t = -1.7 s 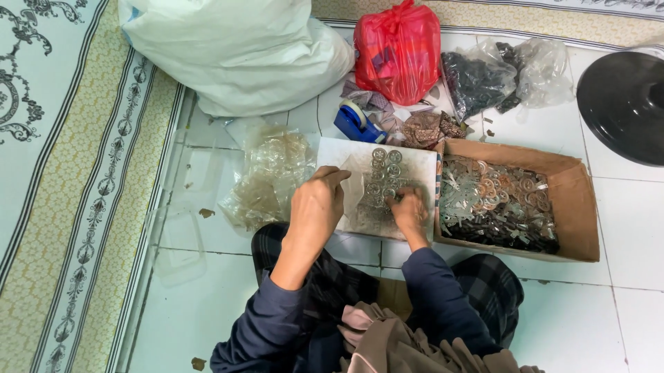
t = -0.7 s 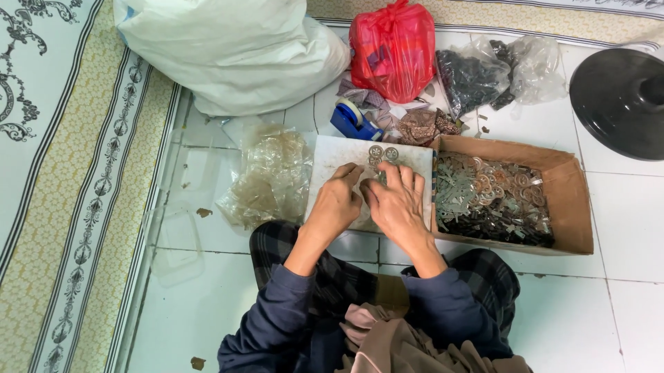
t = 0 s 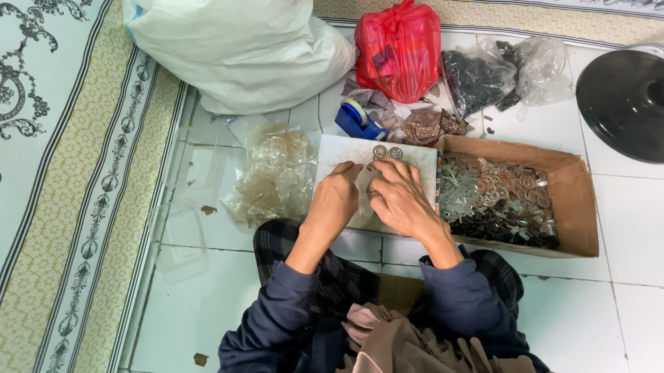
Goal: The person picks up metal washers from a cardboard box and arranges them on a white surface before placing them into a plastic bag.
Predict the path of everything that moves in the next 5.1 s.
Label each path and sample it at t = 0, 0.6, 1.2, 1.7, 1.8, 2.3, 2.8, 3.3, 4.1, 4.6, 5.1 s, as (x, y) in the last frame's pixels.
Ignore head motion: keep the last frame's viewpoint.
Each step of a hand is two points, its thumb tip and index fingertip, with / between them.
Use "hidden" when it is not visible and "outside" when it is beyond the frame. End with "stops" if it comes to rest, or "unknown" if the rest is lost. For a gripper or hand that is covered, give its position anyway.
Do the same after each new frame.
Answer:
round metal washer stack: (396, 168) (396, 168) (396, 168) (396, 168) (396, 168) (396, 168) (396, 168) (396, 169) (397, 172) (382, 154) hidden
round metal washer stack: (380, 173) (380, 173) (380, 173) (382, 179) (382, 181) (383, 186) (383, 186) (358, 178) hidden hidden hidden
left hand: (348, 186)/(362, 168) (334, 186)/(345, 167) (337, 188)/(356, 174) (336, 182)/(354, 161) (334, 180)/(351, 156) (340, 181)/(356, 156) (340, 179)/(355, 158) (347, 175)/(357, 154) (349, 179)/(361, 154) (350, 175)/(358, 153) (346, 184)/(353, 161)
right hand: (373, 194)/(376, 194) (403, 173)/(408, 171) (400, 176)/(405, 174) (383, 163)/(386, 160) (386, 166)/(390, 164) (381, 192)/(384, 189) (378, 191)/(389, 185) (365, 168)/(373, 157) (397, 173)/(404, 171) (380, 158)/(384, 149) (395, 162)/(398, 153)

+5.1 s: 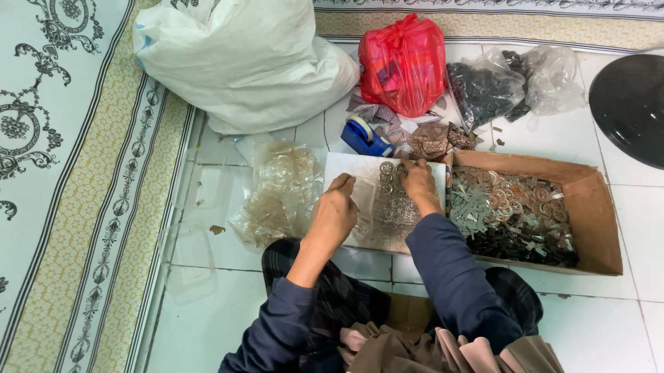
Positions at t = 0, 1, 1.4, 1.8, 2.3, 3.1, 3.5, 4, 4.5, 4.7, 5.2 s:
small clear plastic bag: (363, 200) (372, 192) (367, 191) (375, 191) (382, 191) (374, 192) (374, 192) (369, 189) stops
round metal washer stack: (387, 168) (387, 168) (386, 172) (397, 201) hidden hidden hidden hidden hidden hidden hidden
round metal washer: hidden hidden hidden hidden hidden (393, 200) (393, 176) hidden hidden hidden hidden
round metal washer: hidden hidden hidden hidden hidden hidden hidden (392, 184) (404, 187) (406, 172) hidden
left hand: (348, 201)/(354, 178) (355, 196)/(366, 169) (350, 196)/(357, 171) (363, 195)/(370, 171) (366, 194)/(373, 167) (358, 196)/(366, 169) (361, 193)/(366, 168) (353, 191)/(358, 161) (357, 189)/(361, 162) (361, 188)/(365, 162) (358, 184)/(359, 157)
right hand: (400, 173)/(402, 163) (396, 160)/(398, 154) (383, 182)/(378, 172) (401, 209)/(395, 197) (402, 178)/(403, 157) (389, 202)/(395, 197) (397, 180)/(401, 171) (387, 184)/(389, 176) (395, 189)/(400, 182) (410, 175)/(415, 164) (366, 212)/(387, 164)

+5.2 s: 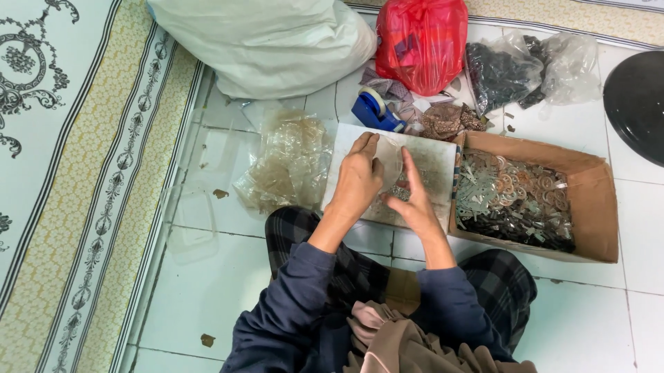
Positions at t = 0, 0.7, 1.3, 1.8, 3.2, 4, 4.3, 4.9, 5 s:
small clear plastic bag: (387, 166) (394, 163) (387, 181) (378, 207) (380, 200) (382, 191) stops
left hand: (374, 161)/(376, 134) (378, 200)/(372, 181) (368, 170)/(384, 167) (366, 205)/(380, 198) (359, 215)/(355, 194) (367, 221)/(380, 205) (356, 217)/(368, 205) (357, 203)/(360, 183) (356, 202)/(361, 184)
right hand: (378, 192)/(402, 144) (401, 163)/(395, 160) (405, 185)/(402, 183) (384, 233)/(376, 223) (393, 220)/(402, 206) (377, 229)/(382, 208) (387, 229)/(384, 208) (395, 205)/(401, 192) (396, 204)/(397, 195)

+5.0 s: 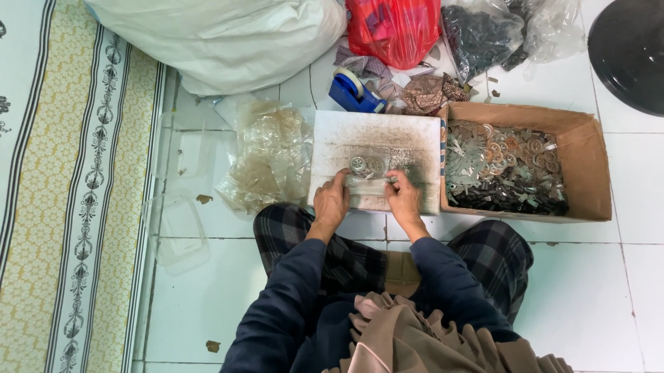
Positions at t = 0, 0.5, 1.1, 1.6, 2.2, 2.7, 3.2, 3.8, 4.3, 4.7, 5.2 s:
small clear plastic bag: (367, 174) (369, 171) (369, 172) (369, 173) (368, 173) (368, 170) (366, 173) (364, 165) stops
strip of clear tape: hidden hidden hidden hidden hidden hidden hidden (374, 118) (379, 114) (386, 120) (377, 154)
left hand: (344, 190)/(348, 170) (353, 200)/(364, 180) (353, 190)/(358, 184) (353, 183)/(346, 183) (355, 192)/(356, 181) (354, 176)/(347, 176) (350, 182)/(359, 179) (350, 171)/(361, 169) stops
right hand: (386, 188)/(386, 178) (386, 189)/(375, 180) (375, 195)/(376, 186) (380, 185)/(388, 186) (376, 194)/(379, 183) (382, 176)/(392, 180) (392, 145)/(395, 143) (374, 115)/(374, 114) (378, 113)/(383, 116) (389, 116)/(393, 118) (378, 152)/(379, 151)

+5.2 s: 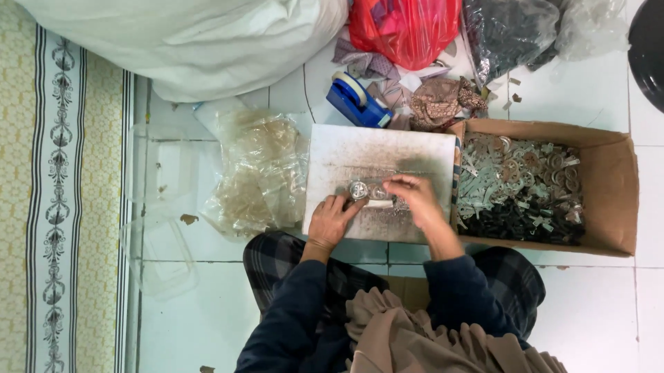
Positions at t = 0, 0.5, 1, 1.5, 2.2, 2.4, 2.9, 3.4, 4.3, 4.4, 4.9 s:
small clear plastic bag: (371, 194) (369, 199) (370, 198) (311, 212) (200, 259) (205, 271) (214, 278) (208, 290) stops
clear plastic container: (164, 259) (164, 259) (164, 259) (164, 259) (203, 271) (207, 283) (228, 272) (227, 262) (217, 275) (208, 271) (207, 288)
clear plastic lid: (174, 172) (174, 172) (174, 172) (174, 172) (174, 172) (174, 172) (174, 172) (174, 172) (201, 216) (197, 210) (197, 210)
strip of clear tape: (384, 186) (374, 201) hidden hidden hidden hidden hidden hidden hidden hidden hidden
left hand: (353, 201)/(364, 199) (354, 203)/(364, 202) (355, 201)/(360, 189) (303, 214)/(296, 197) (227, 280)/(228, 274) (229, 295)/(225, 291) (223, 282)/(214, 279) (217, 288)/(208, 285) (195, 301)/(177, 302) (193, 287)/(177, 283) (367, 203)/(367, 187)
right hand: (385, 186)/(385, 181) (377, 203)/(379, 196) (380, 198)/(395, 187) (329, 201)/(334, 186) (217, 242)/(217, 227) (217, 252)/(209, 247) (229, 263)/(215, 266) (197, 208)/(197, 197) (224, 248)/(224, 240) (236, 242)/(234, 234) (420, 162)/(415, 152)

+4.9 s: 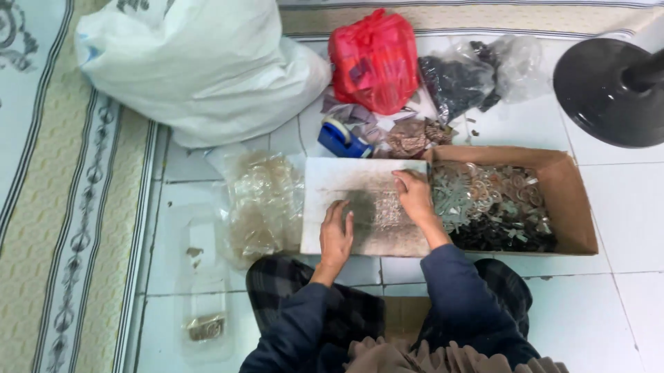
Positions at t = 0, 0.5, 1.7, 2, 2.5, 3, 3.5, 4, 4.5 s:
brown patterned cloth: (417, 137) (413, 139) (420, 142) (418, 119) (388, 135) stops
small bunch of metal washers: hidden hidden hidden hidden (477, 186) (466, 191) (404, 184) (366, 194) (361, 190)
left hand: (351, 213)/(350, 199) (388, 184)/(392, 182) (460, 137)/(448, 130) (430, 98)/(423, 101) (461, 165)/(465, 153) (454, 204)/(455, 191) (402, 186)/(400, 182) (371, 198)/(364, 188) (368, 202)/(363, 188)
right hand: (395, 180)/(390, 171) (415, 148)/(419, 145) (469, 88)/(446, 89) (459, 109)/(430, 110) (476, 185)/(478, 179) (470, 189)/(472, 188) (407, 185)/(409, 180) (384, 183)/(386, 175) (458, 189)/(468, 182)

